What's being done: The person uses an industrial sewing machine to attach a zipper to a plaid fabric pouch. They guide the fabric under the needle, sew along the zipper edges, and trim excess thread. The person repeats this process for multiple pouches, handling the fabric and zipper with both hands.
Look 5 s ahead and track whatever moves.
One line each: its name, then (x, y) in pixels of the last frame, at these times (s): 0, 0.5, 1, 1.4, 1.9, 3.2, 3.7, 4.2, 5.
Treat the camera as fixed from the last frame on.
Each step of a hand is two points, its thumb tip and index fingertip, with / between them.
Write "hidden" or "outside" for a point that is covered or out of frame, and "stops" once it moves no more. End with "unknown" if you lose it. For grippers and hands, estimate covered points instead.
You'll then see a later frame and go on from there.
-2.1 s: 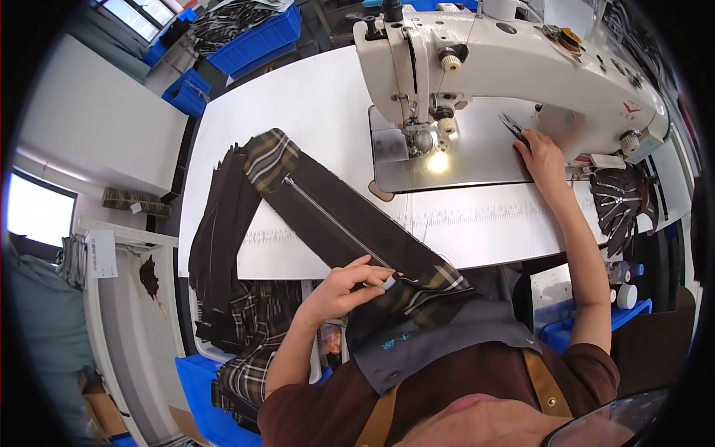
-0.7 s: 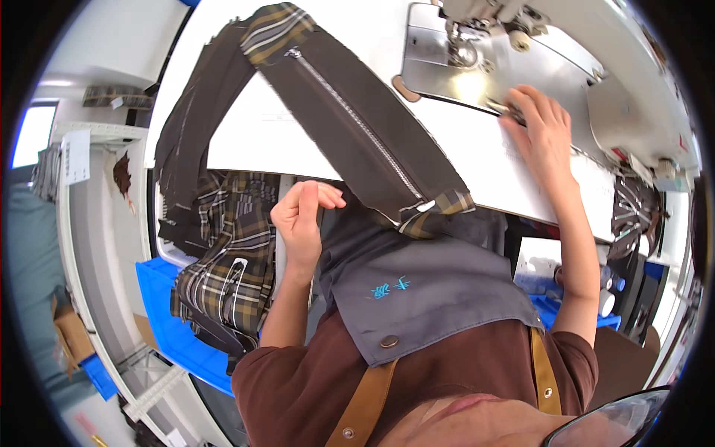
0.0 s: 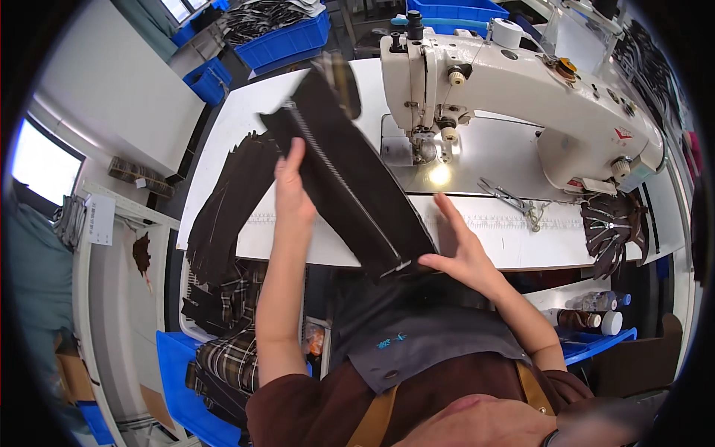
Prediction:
plaid panel with zipper and dark lining: (346, 184) (273, 281) (214, 356) (203, 396) (203, 396) hidden hidden hidden hidden
plaid panel with slit opening: hidden hidden hidden (259, 303) (269, 317) (322, 220) (390, 223) (389, 220) (423, 213)
left hand: (289, 139)/(305, 131) (225, 203)/(226, 182) (173, 310)/(182, 273) (206, 338)/(191, 333) (250, 311)/(248, 310) unknown
right hand: (421, 260)/(436, 203) (389, 327)/(370, 320) (537, 179)/(528, 165) (533, 176)/(525, 163) (535, 179)/(532, 166) (343, 207)/(333, 208) (427, 252)/(419, 214) (423, 221)/(409, 206) (443, 156)/(444, 151)

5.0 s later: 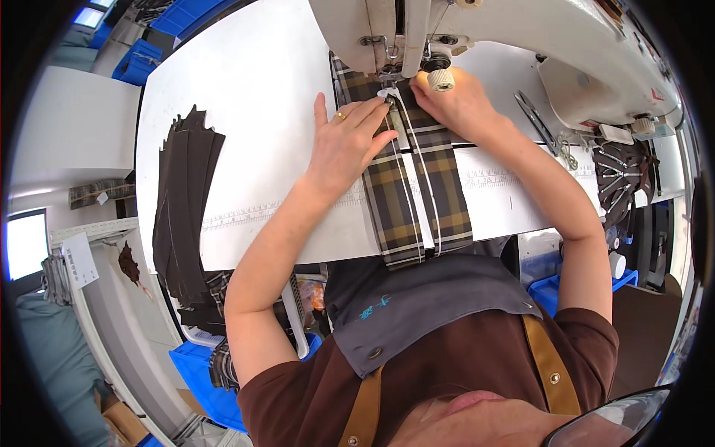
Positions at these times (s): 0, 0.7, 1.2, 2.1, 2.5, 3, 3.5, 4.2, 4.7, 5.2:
plaid panel with slit opening: (404, 162) (408, 163) (409, 163) (387, 160) (384, 159) (389, 150) (389, 150) (389, 150) (392, 165) (389, 169)
brown zipper with metal teeth: hidden hidden hidden hidden (613, 166) (481, 243) (439, 229) (428, 177) (418, 172) (410, 174)
left hand: (390, 135)/(384, 110) (395, 138)/(386, 110) (394, 133)/(387, 107) (366, 125)/(367, 105) (368, 124)/(370, 104) (427, 291)/(434, 288) (425, 284)/(439, 273) (390, 191)/(406, 176) (379, 123)/(381, 110) (376, 125)/(384, 111)
right hand: (420, 88)/(422, 81) (444, 79)/(447, 77) (444, 79)/(443, 76) (627, 171)/(629, 159) (608, 164)/(609, 158) (512, 245)/(512, 239) (445, 184)/(420, 169) (436, 122)/(426, 113) (424, 127)/(417, 118) (415, 127)/(407, 116)

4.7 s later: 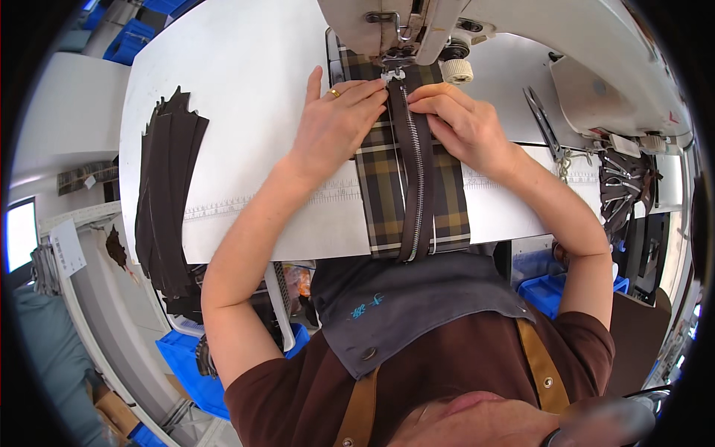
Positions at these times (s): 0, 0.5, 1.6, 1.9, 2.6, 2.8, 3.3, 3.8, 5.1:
plaid panel with slit opening: (389, 156) (384, 160) (395, 144) (392, 139) (393, 142) (392, 142) (385, 158) (439, 179) (440, 180)
dark brown fabric strip: hidden hidden hidden (155, 217) (158, 209) (232, 168) (324, 259) (366, 197) (369, 181)
left hand: (377, 110)/(380, 96) (374, 112)/(383, 98) (326, 130)/(331, 111) (175, 145)/(158, 135) (160, 142)/(159, 143) (229, 182)/(224, 178) (300, 251)/(323, 234) (368, 119)/(391, 92) (371, 131)/(392, 100)
right hand: (427, 118)/(419, 108) (416, 117)/(408, 105) (422, 108)/(413, 93) (422, 105)/(412, 90) (418, 106)/(408, 91) (416, 105)/(410, 91) (411, 112)/(406, 95) (407, 117)/(405, 98) (406, 119)/(402, 84)

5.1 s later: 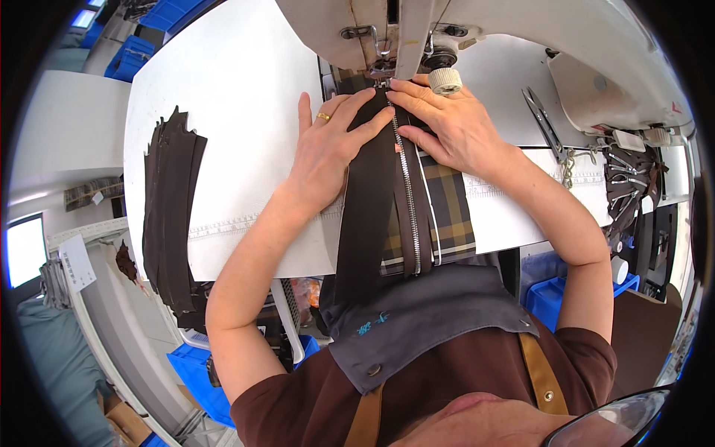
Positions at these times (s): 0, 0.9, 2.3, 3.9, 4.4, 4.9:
plaid panel with slit opening: (441, 190) (433, 176) (434, 168) (436, 168) (441, 184) (440, 173)
dark brown fabric strip: (368, 196) (361, 194) (366, 196) (366, 210) (365, 187) (375, 179)
left hand: (368, 144)/(388, 111) (364, 134)/(384, 105) (348, 129)/(389, 103) (356, 204)/(378, 178) (355, 252)/(376, 229) (381, 250)/(396, 229)
right hand: (403, 130)/(396, 94) (672, 148)/(676, 140) (435, 86)/(431, 75) (454, 122)/(436, 109) (428, 116)/(412, 87) (431, 254)/(409, 248)

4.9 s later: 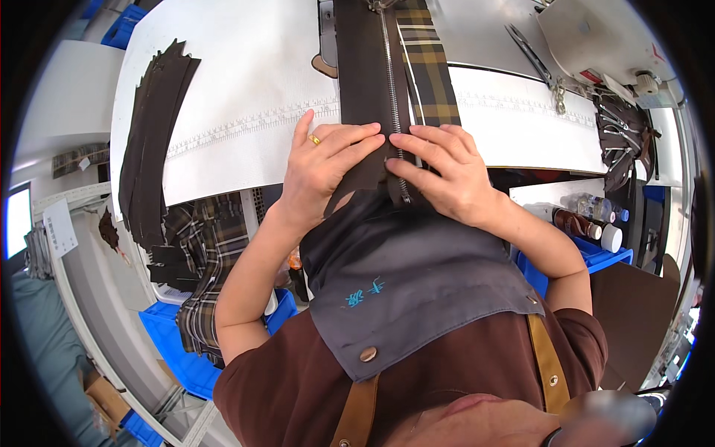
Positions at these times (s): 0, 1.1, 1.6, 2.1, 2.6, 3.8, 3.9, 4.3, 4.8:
plaid panel with slit opening: (428, 84) (431, 80) (433, 81) (432, 96) (430, 99) (429, 94) (430, 88) (426, 84) (425, 83)
brown zipper with metal teeth: (394, 101) (415, 107) (416, 106) (406, 109) (402, 109) (401, 117) (400, 111) stops
dark brown fabric strip: (362, 89) (367, 99) (368, 99) (372, 100) (369, 102) (375, 132) (374, 123) (372, 112) (372, 109)
left hand: (365, 166)/(382, 138) (379, 176)/(387, 154) (378, 177)/(391, 152) (368, 176)/(389, 151) (376, 179)/(392, 154) (427, 69)/(431, 29) (408, 60)/(415, 29) (392, 54)/(399, 32) (373, 71)/(371, 41)
right hand: (419, 172)/(396, 157) (421, 189)/(401, 161) (427, 189)/(405, 161) (430, 196)/(420, 188) (418, 199)/(411, 190) (414, 200)/(399, 160) (416, 199)/(400, 159) (414, 199)/(400, 160) (420, 196)/(400, 162)

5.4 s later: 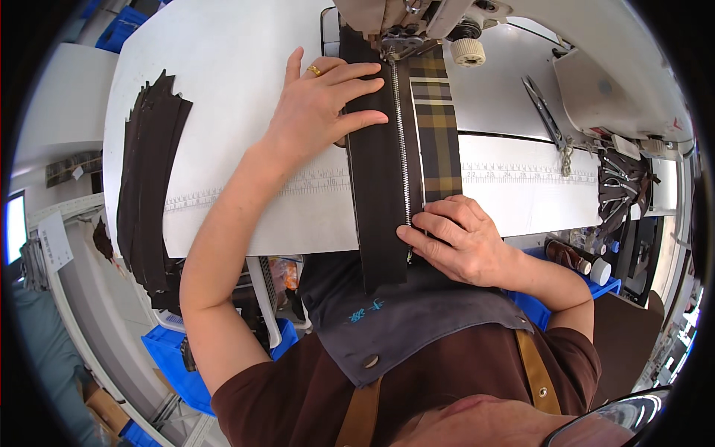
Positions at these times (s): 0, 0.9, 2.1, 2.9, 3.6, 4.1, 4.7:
plaid panel with slit opening: (436, 140) (430, 112) (399, 143) (401, 140) (396, 141) (386, 135) (385, 120)
brown zipper with metal teeth: (403, 156) (399, 118) (394, 77) (398, 75) (384, 74) (390, 71) (392, 68)
dark brown fabric strip: (378, 162) (373, 139) (356, 46) (359, 45) (354, 45) (352, 38) (358, 40)
left hand: (376, 120)/(376, 85) (378, 117)/(382, 87) (371, 93)/(386, 77) (377, 90)/(386, 72) (377, 88)/(376, 77) (374, 67)/(371, 61) (371, 64)/(373, 59)
right hand: (424, 249)/(406, 230) (417, 200)/(403, 167) (423, 104)/(406, 87) (404, 75)/(407, 69) (394, 85)/(400, 74) (418, 129)/(411, 101) (409, 163)/(410, 155)

